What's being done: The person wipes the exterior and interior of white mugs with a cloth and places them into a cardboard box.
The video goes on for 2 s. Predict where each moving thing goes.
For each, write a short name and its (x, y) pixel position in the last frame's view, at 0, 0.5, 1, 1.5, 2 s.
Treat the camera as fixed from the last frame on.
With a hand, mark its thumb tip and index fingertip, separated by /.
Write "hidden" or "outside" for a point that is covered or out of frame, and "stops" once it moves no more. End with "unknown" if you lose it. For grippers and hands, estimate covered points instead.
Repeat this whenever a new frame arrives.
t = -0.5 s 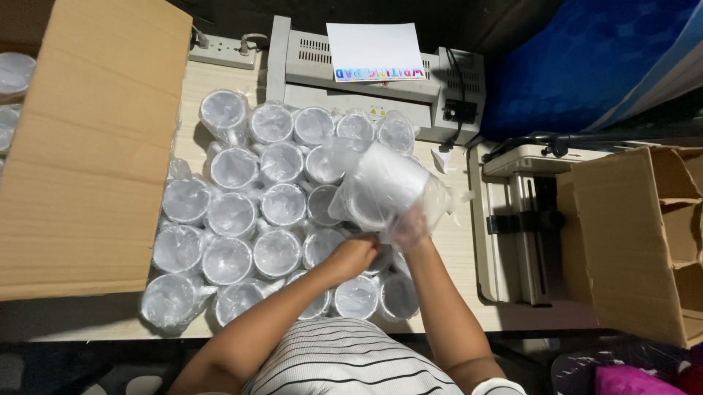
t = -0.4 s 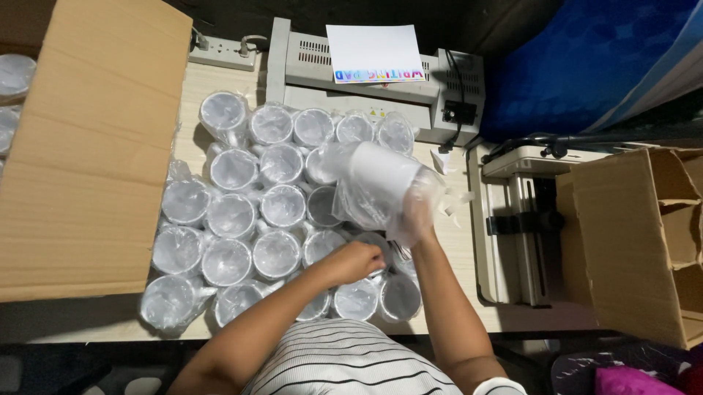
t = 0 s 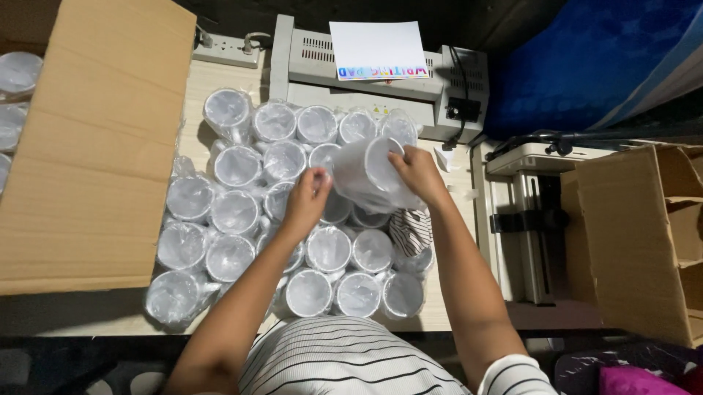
left hand: (329, 180)/(323, 172) (334, 162)/(335, 160) (330, 163)/(331, 162) (348, 174)/(338, 158) (371, 210)/(350, 155)
right hand: (392, 154)/(398, 165) (370, 162)/(379, 163) (374, 163)/(376, 164) (393, 171)/(409, 150) (389, 167)/(381, 150)

